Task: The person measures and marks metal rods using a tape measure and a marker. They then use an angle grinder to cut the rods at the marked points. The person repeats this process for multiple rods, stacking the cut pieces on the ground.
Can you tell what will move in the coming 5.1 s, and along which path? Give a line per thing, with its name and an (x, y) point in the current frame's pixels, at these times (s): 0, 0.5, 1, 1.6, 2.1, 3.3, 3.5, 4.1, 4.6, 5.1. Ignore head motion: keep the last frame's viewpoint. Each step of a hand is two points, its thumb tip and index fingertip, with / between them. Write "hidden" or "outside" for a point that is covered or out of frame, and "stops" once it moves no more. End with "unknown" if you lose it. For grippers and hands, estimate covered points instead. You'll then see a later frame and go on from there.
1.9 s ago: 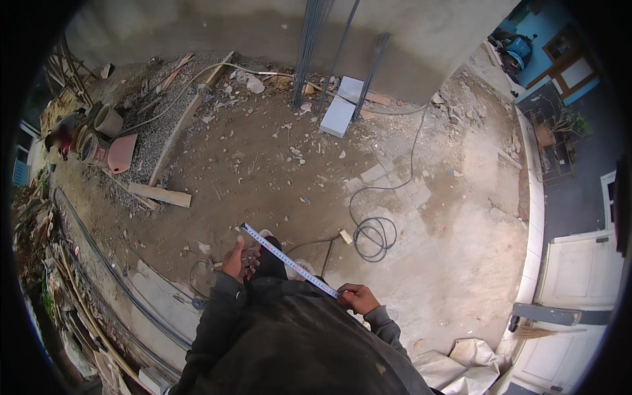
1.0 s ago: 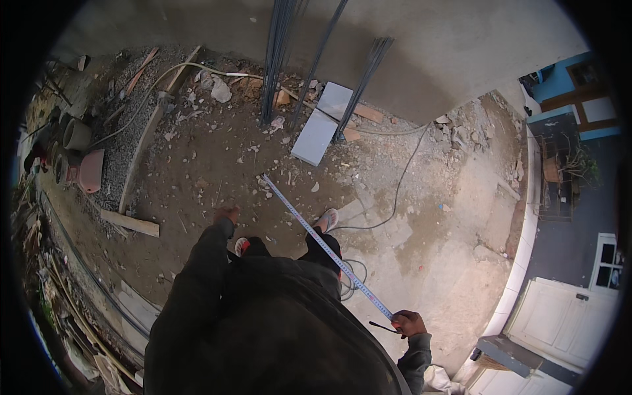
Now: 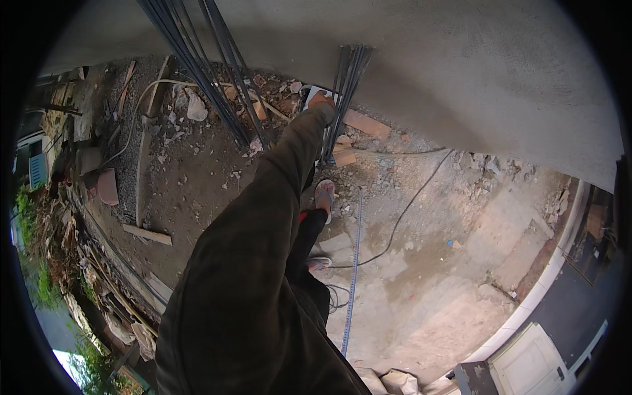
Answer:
red tape measure: (352, 291) (370, 291) (475, 319) (454, 304) (461, 308) (457, 285) (454, 288) (448, 287) (437, 301) (383, 302)
short steel rod: hidden (295, 130) (243, 222) (286, 246) (304, 252) (315, 254) (307, 256) (302, 262) (290, 277) (268, 317)
left hand: (329, 99)/(325, 96) (293, 125)/(292, 125) (222, 222)/(238, 216) (264, 248)/(281, 241) (265, 248)/(281, 238) (232, 254)/(243, 242) (229, 256)/(239, 246) (226, 265)/(234, 258) (248, 286)/(259, 276) (263, 323)/(266, 316)
right hand: (354, 368)/(353, 367) (381, 366)/(377, 367) (471, 318)/(471, 314) (451, 306)/(449, 300) (453, 311)/(453, 304) (453, 293)/(450, 284) (450, 296)/(446, 286) (444, 295)/(440, 286) (434, 304)/(429, 297) (382, 308)/(381, 301)

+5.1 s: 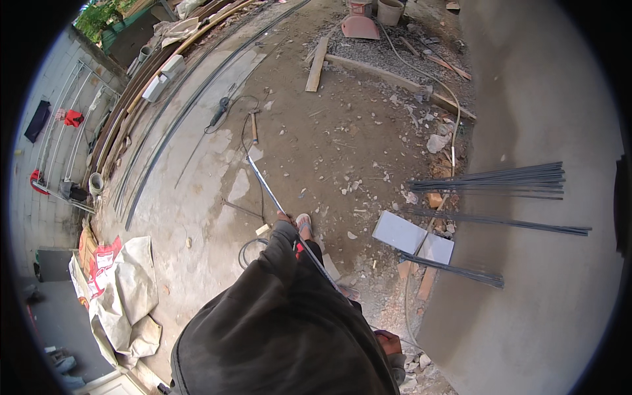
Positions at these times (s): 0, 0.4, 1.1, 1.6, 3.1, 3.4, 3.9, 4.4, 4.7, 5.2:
red tape measure: (378, 335) (359, 252) (363, 118) (362, 83) hidden hidden hidden (319, 156) (286, 180) (269, 238)
short steel rod: (286, 217) (253, 205) (261, 167) (272, 119) (269, 89) (264, 93) (265, 85) (277, 77) (314, 66) (389, 94)
left hand: (275, 209)/(289, 215) (232, 188)/(237, 190) (234, 161)/(238, 160) (244, 114)/(254, 111) (256, 82)/(267, 88) (254, 85)/(264, 92) (264, 79)/(272, 86) (281, 69)/(285, 78) (323, 63)/(323, 73) (394, 117)/(390, 124)
right hand: (376, 336)/(373, 333) (354, 252)/(354, 253) (362, 119)/(364, 118) (359, 85)/(361, 86) (349, 143)/(350, 152) (349, 147)/(349, 156) (346, 150)/(345, 160) (331, 145)/(335, 164) (301, 172)/(295, 183) (283, 242)/(281, 244)

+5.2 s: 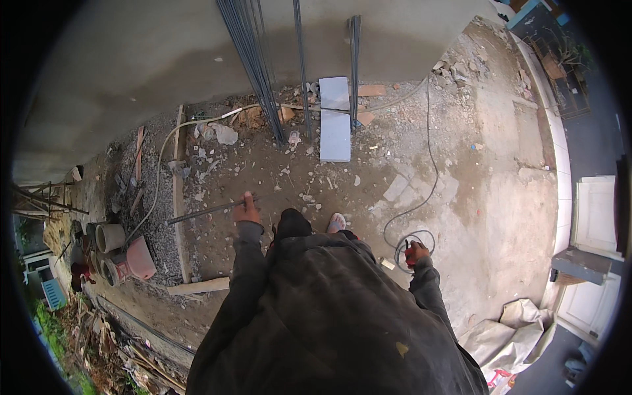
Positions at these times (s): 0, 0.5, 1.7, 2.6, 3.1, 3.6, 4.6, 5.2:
red tape measure: (411, 258) hidden (487, 131) (435, 117) (381, 135) (315, 161) hidden (187, 270)
short steel rod: (221, 207) (330, 89) (354, 59) hidden hidden hidden hidden hidden
left hand: (246, 192)/(253, 193) (345, 93)/(342, 100) (364, 60)/(359, 68) (399, 218)/(402, 221) (419, 235)/(417, 234) (356, 264)/(358, 259) (278, 317)/(282, 311) (283, 315)/(289, 312)
right hand: (410, 244)/(410, 244) (400, 275)/(399, 278) (480, 118)/(479, 125) (424, 114)/(424, 117) (380, 128)/(388, 124) (305, 170)/(311, 167) (262, 206)/(261, 205) (184, 279)/(186, 272)

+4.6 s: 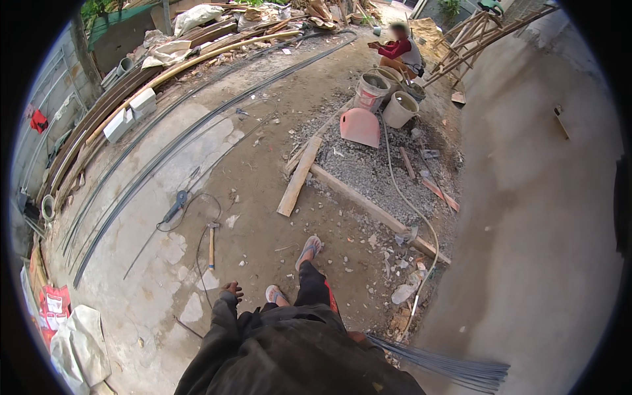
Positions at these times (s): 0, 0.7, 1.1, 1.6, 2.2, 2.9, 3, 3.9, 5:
red tape measure: hidden (338, 234) (334, 276) (323, 273) (309, 269) hidden hidden hidden (263, 222)
left hand: (234, 282)/(235, 284) (230, 280)/(229, 283) (212, 236)/(213, 240) (220, 220)/(219, 225) (208, 249)/(206, 253) (211, 231)/(210, 236) (207, 231)/(207, 237) (215, 241)/(212, 246) (253, 216)/(256, 219)
right hand: (343, 339)/(342, 334) (333, 223)/(336, 226) (327, 267)/(328, 274) (302, 297)/(305, 297) (309, 253)/(308, 261) (299, 287)/(301, 292) (293, 287)/(294, 292) (311, 283)/(314, 282) (260, 223)/(266, 205)

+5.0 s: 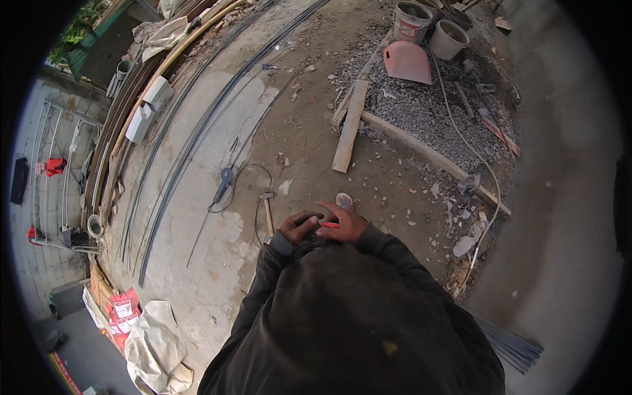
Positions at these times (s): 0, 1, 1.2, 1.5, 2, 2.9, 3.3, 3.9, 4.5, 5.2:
red tape measure: (327, 226) (325, 390) outside outside outside outside outside outside outside outside
left hand: (314, 222)/(318, 220) (326, 228)/(321, 236) (349, 247)/(343, 252) (347, 315)/(337, 303) (398, 349)/(393, 349) (388, 361)/(382, 358) (350, 378)/(346, 376) outside outside outside
right hand: (324, 233)/(326, 202) (318, 389)/(324, 384) outside outside outside outside outside outside outside outside

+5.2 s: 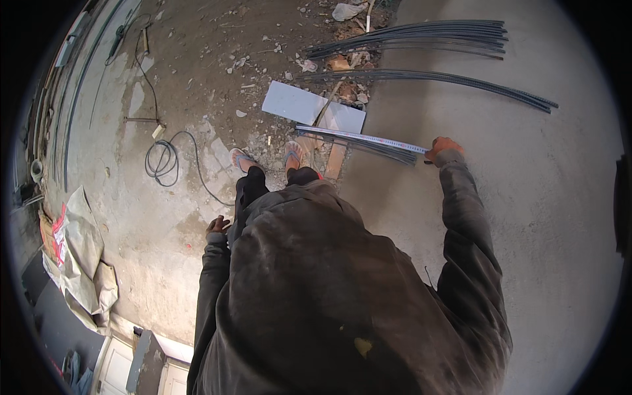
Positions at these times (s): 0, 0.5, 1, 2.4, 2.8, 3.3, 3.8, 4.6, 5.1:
red tape measure: (431, 154) (431, 157) (434, 157) (329, 191) (303, 152) (249, 94) (221, 49) (209, 42) outside
left hand: (219, 214)/(221, 215) (230, 219)/(233, 221) (234, 217)/(235, 219) (161, 172)/(168, 173) (164, 188)/(172, 190) (143, 132)/(147, 136) (141, 89)/(144, 94) (131, 27)/(134, 32) (123, 69)/(127, 73)
right hand: (431, 157)/(438, 152) (429, 159)/(436, 151) (429, 158)/(438, 153) (328, 173)/(326, 180) (309, 136)/(302, 147) (240, 89)/(245, 99) (219, 40)/(220, 48) (218, 32)/(211, 39) outside

